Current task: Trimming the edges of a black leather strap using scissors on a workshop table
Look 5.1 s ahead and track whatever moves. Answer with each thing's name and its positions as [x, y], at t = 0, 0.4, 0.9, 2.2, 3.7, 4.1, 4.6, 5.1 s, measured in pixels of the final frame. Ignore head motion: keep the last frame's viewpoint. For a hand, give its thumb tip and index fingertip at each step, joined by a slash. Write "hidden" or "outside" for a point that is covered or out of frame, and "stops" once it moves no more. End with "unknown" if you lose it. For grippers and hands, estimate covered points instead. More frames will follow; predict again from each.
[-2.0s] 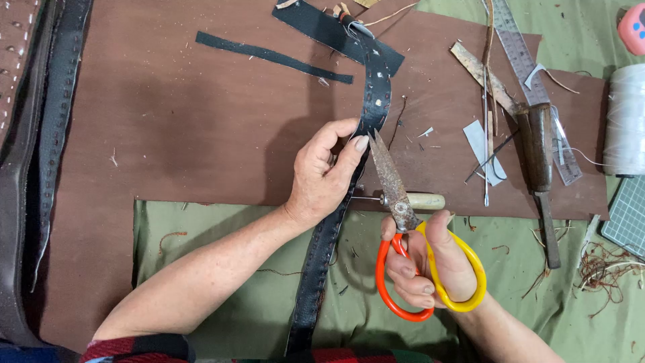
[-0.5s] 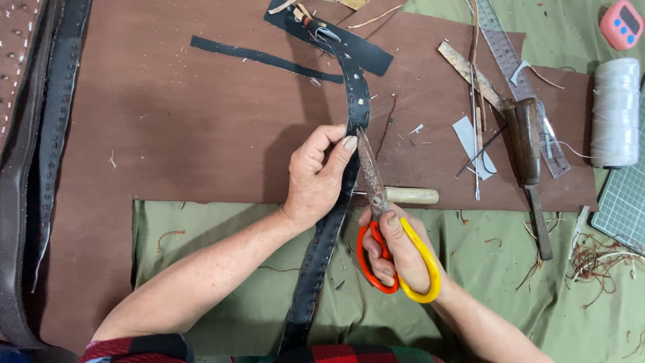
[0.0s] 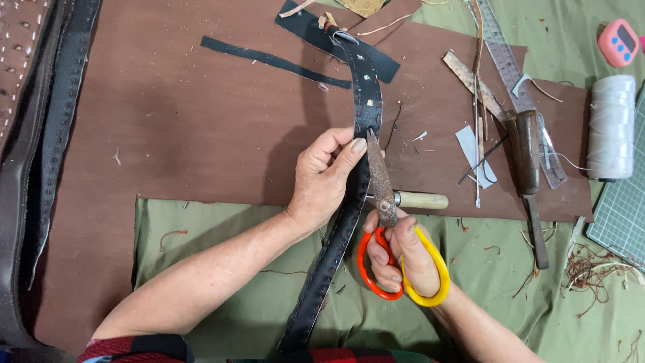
scissors with red and yellow handles: [386, 208] [390, 209] [398, 210] [404, 209] [405, 213] [407, 215] stops
black stitched leather strap: [356, 187] [356, 186] [353, 186] [346, 180] [331, 182] [341, 188] stops
left hand: [361, 143]/[367, 138] [360, 145]/[365, 143] [361, 146]/[368, 146] [359, 143]/[366, 137] [359, 151]/[362, 141] [363, 152]/[368, 152] stops
right hand: [410, 220]/[368, 230] [416, 220]/[373, 233] [422, 222]/[382, 235] [460, 224]/[389, 240] [413, 238]/[394, 235] [402, 240]/[400, 231] [389, 241]/[417, 232] [396, 229]/[419, 232]

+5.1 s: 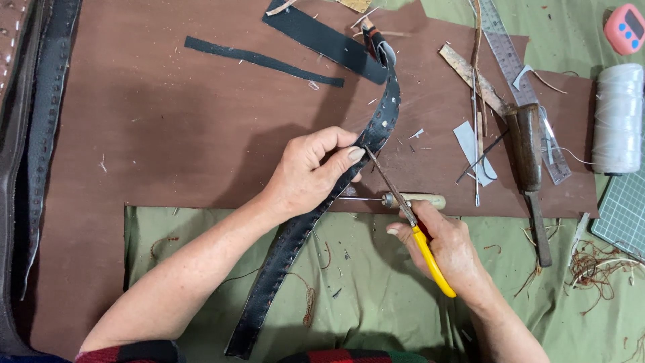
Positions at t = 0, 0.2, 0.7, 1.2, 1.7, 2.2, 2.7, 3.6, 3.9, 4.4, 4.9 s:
scissors with red and yellow handles: [409, 215] [412, 216] [412, 216] [408, 216] [406, 214] [403, 213] [402, 215] [397, 218] [397, 219] [401, 220] [424, 216]
black stitched leather strap: [336, 190] [333, 191] [332, 193] [328, 197] [334, 189] [338, 186] [346, 176] [354, 197] [354, 197] [351, 195] [333, 192]
left hand: [359, 152]/[363, 155] [360, 153]/[365, 155] [362, 155]/[366, 157] [361, 155]/[368, 156] [358, 147]/[368, 141] [360, 147]/[366, 140] [355, 151]/[364, 138] [362, 157]/[366, 151] [361, 157]/[368, 152] [364, 156]/[371, 154] [364, 157]/[373, 152]
right hand: [395, 229]/[419, 232] [398, 230]/[415, 230] [398, 238]/[402, 216] [397, 238]/[395, 242] [452, 237]/[386, 233] [446, 229]/[385, 234] [450, 230]/[390, 240] [420, 240]/[380, 238] [419, 241]/[381, 240] [409, 244]/[385, 238] [452, 237]/[409, 242]

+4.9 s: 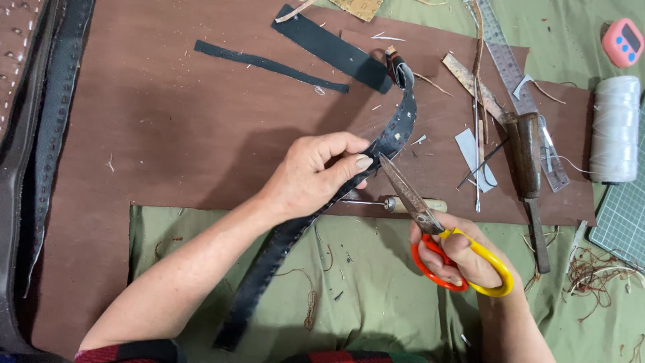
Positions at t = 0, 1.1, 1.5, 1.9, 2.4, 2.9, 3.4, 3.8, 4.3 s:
scissors with red and yellow handles: [425, 219] [405, 237] [402, 238] [404, 242] [399, 244] [400, 238] stops
black stitched leather strap: [338, 194] [307, 196] [307, 197] [307, 199] [303, 199] [306, 198] stops
left hand: [368, 160]/[377, 156] [341, 180]/[349, 190] [342, 183]/[340, 190] [340, 185]/[346, 193] [337, 187]/[347, 192] [339, 183]/[352, 182] [343, 181]/[349, 189] [344, 186]/[351, 190] [343, 188]/[348, 192]
right hand: [453, 239]/[410, 244] [438, 246]/[399, 263] [431, 251]/[397, 265] [417, 262]/[401, 269] [405, 272]/[394, 270] [430, 246]/[391, 264] [440, 255]/[391, 262] [430, 251]/[396, 263] [419, 254]/[399, 265]

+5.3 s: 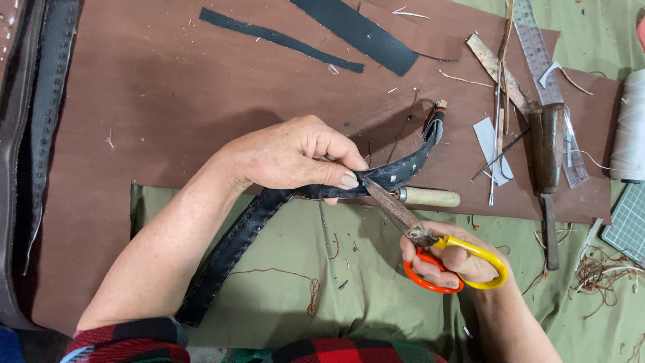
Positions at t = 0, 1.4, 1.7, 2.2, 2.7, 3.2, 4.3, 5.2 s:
scissors with red and yellow handles: [417, 234] [422, 232] [421, 233] [423, 234] [414, 232] [416, 230] [410, 236] [441, 240]
left hand: [354, 183]/[372, 179] [352, 179]/[369, 179] [350, 180]/[367, 180] [350, 180]/[371, 179] [350, 185]/[374, 182] [353, 178]/[375, 173] [350, 187]/[358, 191] [359, 177]/[375, 172]
right hand: [459, 257]/[404, 262] [458, 262]/[407, 257] [458, 260]/[410, 258] [436, 262]/[410, 257] [434, 249]/[404, 257] [483, 246]/[394, 243] [441, 248]/[399, 260] [440, 227]/[451, 278]

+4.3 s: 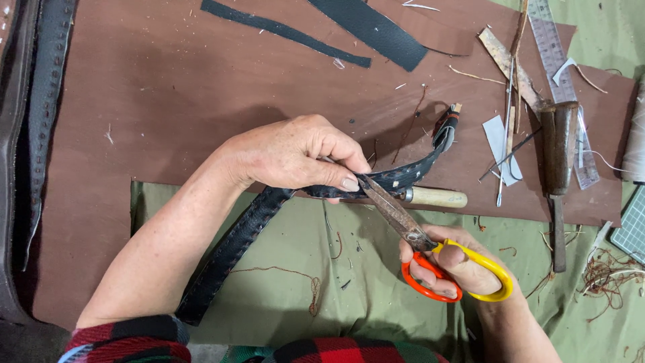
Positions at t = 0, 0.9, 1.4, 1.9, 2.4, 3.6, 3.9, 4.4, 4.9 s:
scissors with red and yellow handles: [416, 238] [447, 241] [483, 171] [545, 94] [529, 75] [429, 219] [428, 219] stops
black stitched leather strap: [322, 192] [326, 187] [332, 187] [360, 178] [356, 179] [347, 174] [348, 172] [354, 162] [352, 155]
left hand: [355, 186]/[363, 191] [364, 177]/[381, 171] [369, 177]/[385, 165] [385, 172]/[389, 160] [381, 167]/[391, 158] [377, 157]/[389, 147] [377, 156]/[386, 149] [376, 156]/[384, 152] [371, 159]/[372, 163]
right hand: [448, 251]/[404, 262] [446, 228]/[456, 281] [487, 191]/[450, 170] [473, 110]/[515, 83] [465, 96]/[500, 71] [499, 246]/[408, 241] [494, 247]/[409, 240] [483, 249]/[407, 238] [433, 245]/[409, 240]

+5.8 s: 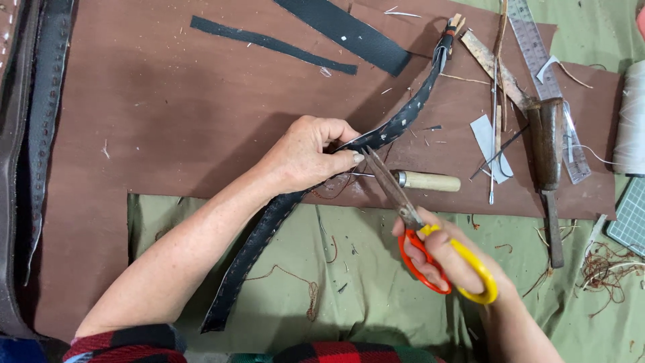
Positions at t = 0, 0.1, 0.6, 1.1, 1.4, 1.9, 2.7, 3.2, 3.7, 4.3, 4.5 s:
left hand: [356, 158]/[354, 161] [356, 157]/[366, 147] [359, 157]/[357, 156] [352, 161]/[356, 165] [353, 160]/[354, 164] [353, 153]/[354, 159] [357, 151]/[361, 153] [354, 153]/[355, 158] [343, 155]/[347, 162] [361, 157]/[358, 164] [360, 154]/[367, 157]
right hand: [435, 221]/[395, 237] [464, 206]/[412, 257] [425, 230]/[398, 231] [419, 237]/[399, 241] [431, 229]/[392, 242] [428, 220]/[397, 238] [455, 235]/[395, 236] [431, 240]/[396, 236] [416, 232]/[393, 240] [464, 232]/[398, 241] [463, 226]/[394, 218]

